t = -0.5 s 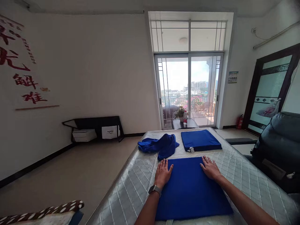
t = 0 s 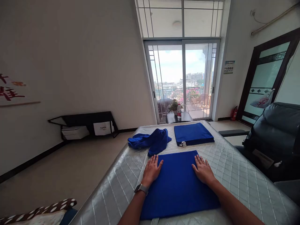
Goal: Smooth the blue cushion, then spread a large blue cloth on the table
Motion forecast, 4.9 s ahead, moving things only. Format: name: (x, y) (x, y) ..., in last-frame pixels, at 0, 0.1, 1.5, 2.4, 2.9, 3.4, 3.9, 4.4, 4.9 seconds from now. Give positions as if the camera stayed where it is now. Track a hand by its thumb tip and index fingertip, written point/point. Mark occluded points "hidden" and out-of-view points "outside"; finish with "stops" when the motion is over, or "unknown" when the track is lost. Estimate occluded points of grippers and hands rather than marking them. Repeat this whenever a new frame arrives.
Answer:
left hand: (162, 162)/(158, 156) (162, 162)/(158, 156) (163, 169)/(156, 162) (163, 169)/(156, 162) (168, 169)/(161, 161) (203, 172)/(199, 162) (163, 176)/(157, 167) (161, 177)/(153, 168) (160, 178)/(155, 168)
right hand: (193, 165)/(195, 157) (193, 165)/(195, 157) (194, 165)/(196, 157) (196, 171)/(198, 161) (197, 171)/(198, 161) (200, 173)/(198, 163) (197, 171)/(198, 161) (196, 171)/(197, 161) unknown

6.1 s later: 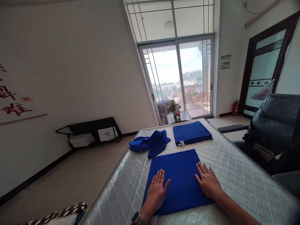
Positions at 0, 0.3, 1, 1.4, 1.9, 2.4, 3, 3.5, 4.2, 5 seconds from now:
left hand: (170, 182)/(165, 171) (162, 185)/(156, 175) (161, 186)/(155, 175) (182, 191)/(178, 175) (197, 191)/(194, 175) (157, 199)/(150, 185) (157, 201)/(150, 186) (202, 211)/(199, 187) (159, 217)/(156, 198) (159, 221)/(157, 201)
right hand: (195, 175)/(197, 165) (195, 175)/(196, 164) (196, 184)/(198, 171) (197, 185)/(199, 172) (199, 185)/(199, 173) (198, 185)/(199, 172) (199, 199)/(201, 182) stops

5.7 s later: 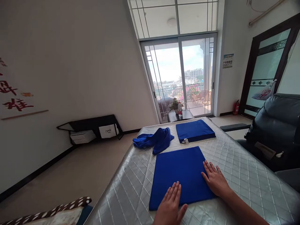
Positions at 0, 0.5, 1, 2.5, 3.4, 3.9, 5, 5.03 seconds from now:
left hand: (184, 206)/(182, 186) (199, 179)/(195, 167) (161, 176)/(157, 168) (206, 162)/(203, 154) (167, 167)/(161, 161) (167, 167)/(160, 161) (202, 151)/(200, 147) (202, 152)/(200, 147)
right hand: (203, 174)/(204, 163) (204, 174)/(204, 164) (203, 174)/(204, 163) (201, 166)/(199, 156) unknown

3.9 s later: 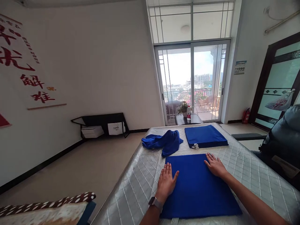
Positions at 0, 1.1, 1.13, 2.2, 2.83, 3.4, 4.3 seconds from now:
left hand: (178, 172)/(170, 165) (216, 160)/(213, 154) (216, 160)/(212, 154) (178, 162)/(171, 157) (177, 162)/(170, 157) (177, 162)/(172, 157) (187, 165)/(181, 158)
right hand: (206, 161)/(206, 154) (210, 166)/(207, 156) (210, 166)/(207, 155) (206, 162)/(208, 154) (206, 163)/(208, 155) (208, 166)/(210, 158) (209, 166)/(210, 158)

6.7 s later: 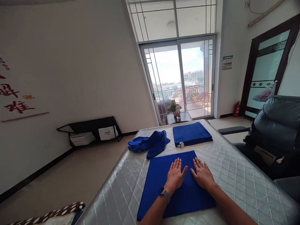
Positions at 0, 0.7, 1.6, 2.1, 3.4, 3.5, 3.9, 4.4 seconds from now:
left hand: (186, 169)/(182, 160) (161, 174)/(155, 166) (160, 174)/(155, 166) (195, 179)/(192, 167) (158, 185)/(153, 175) (159, 185)/(152, 175) (171, 187)/(167, 174) (190, 187)/(186, 174)
right hand: (191, 170)/(194, 160) (190, 170)/(193, 160) (191, 175)/(194, 164) (194, 176)/(194, 165) (193, 180)/(196, 168) (193, 183)/(196, 170) (194, 184)/(197, 171) (195, 185)/(197, 171)

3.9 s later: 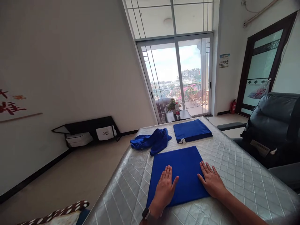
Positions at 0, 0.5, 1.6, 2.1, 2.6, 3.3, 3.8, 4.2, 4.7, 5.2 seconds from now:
left hand: (177, 178)/(172, 167) (195, 177)/(190, 166) (172, 187)/(166, 174) (197, 196)/(193, 177) (168, 198)/(159, 184) (167, 198)/(159, 184) (173, 191)/(165, 178) (201, 172)/(196, 161) (166, 174)/(158, 167) (162, 176)/(155, 169)
right hand: (198, 174)/(200, 163) (199, 175)/(200, 164) (201, 189)/(203, 174) (202, 189)/(203, 174) (202, 188)/(203, 174) (200, 180)/(200, 168) (197, 170)/(198, 160) (198, 171)/(197, 161) (197, 170)/(198, 160) (195, 166)/(197, 156)

